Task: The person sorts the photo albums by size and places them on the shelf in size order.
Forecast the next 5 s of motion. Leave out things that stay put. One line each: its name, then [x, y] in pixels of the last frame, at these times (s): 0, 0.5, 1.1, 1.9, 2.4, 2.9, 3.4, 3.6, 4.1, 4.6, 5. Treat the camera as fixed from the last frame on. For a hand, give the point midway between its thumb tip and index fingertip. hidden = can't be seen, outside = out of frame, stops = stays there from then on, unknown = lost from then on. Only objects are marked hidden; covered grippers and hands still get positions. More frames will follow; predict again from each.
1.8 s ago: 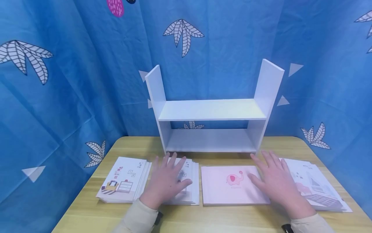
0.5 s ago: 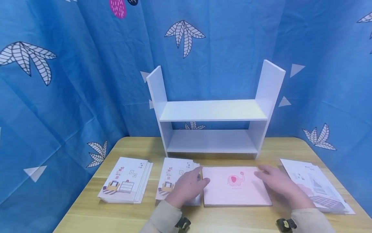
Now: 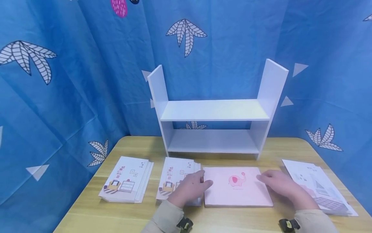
stack of pink elephant albums: [236, 186] [238, 185] [239, 187] [237, 180] [235, 176] [232, 170] [226, 165] [225, 164] [222, 163] [220, 157] [221, 152]
left hand: [207, 178] [209, 178] [208, 177] [204, 175] [202, 169] [198, 162] [192, 157] [190, 155] [187, 151] [184, 149] [184, 143]
right hand: [257, 178] [259, 181] [260, 180] [256, 169] [258, 162] [256, 159] [255, 156] [254, 155] [251, 155] [250, 148] [251, 142]

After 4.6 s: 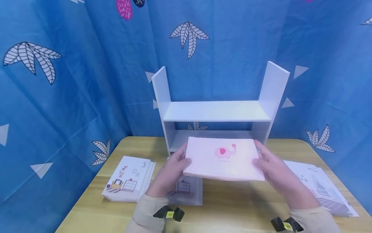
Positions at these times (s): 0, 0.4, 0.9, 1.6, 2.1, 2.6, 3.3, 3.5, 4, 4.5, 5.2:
stack of pink elephant albums: [222, 158] [223, 152] [222, 147] [221, 140] [219, 135] [220, 132] [218, 126] [219, 123] [219, 108] [217, 103] [216, 104]
left hand: [187, 149] [187, 143] [185, 138] [184, 131] [184, 126] [183, 123] [184, 119] [185, 115] [187, 101] [187, 97] [188, 98]
right hand: [252, 149] [253, 143] [252, 138] [251, 131] [250, 126] [250, 123] [246, 118] [246, 114] [245, 99] [242, 94] [240, 96]

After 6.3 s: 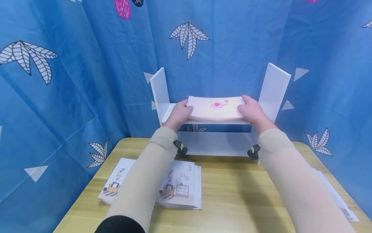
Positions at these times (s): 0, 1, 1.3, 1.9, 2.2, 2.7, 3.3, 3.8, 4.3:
left hand: [188, 102] [187, 103] [187, 104] [188, 107] [189, 107] [189, 107] [191, 108] [180, 120] [172, 138]
right hand: [240, 100] [236, 102] [235, 103] [235, 104] [235, 105] [235, 105] [241, 100] [242, 107] [231, 138]

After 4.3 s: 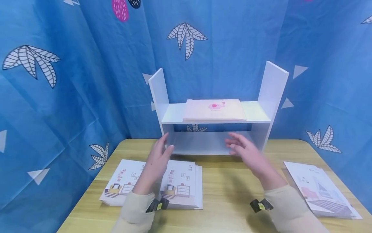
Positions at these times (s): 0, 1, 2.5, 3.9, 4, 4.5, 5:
left hand: [167, 138] [161, 155] [172, 172] [173, 169] stops
right hand: [227, 139] [207, 168] [203, 172] [206, 171] [206, 170] [207, 170] [203, 171]

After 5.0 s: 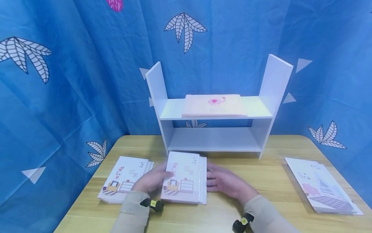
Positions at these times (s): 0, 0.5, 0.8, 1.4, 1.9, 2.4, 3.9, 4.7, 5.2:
stack of small white illustrated albums: [185, 177] [186, 177] [187, 176] [188, 176] [189, 174] [190, 170] [187, 148] [185, 139] [183, 136]
left hand: [171, 166] [172, 166] [174, 167] [176, 166] [176, 164] [176, 161] [170, 145] [168, 141] [166, 140]
right hand: [203, 169] [201, 170] [202, 171] [202, 170] [202, 167] [204, 163] [200, 143] [196, 136] [195, 135]

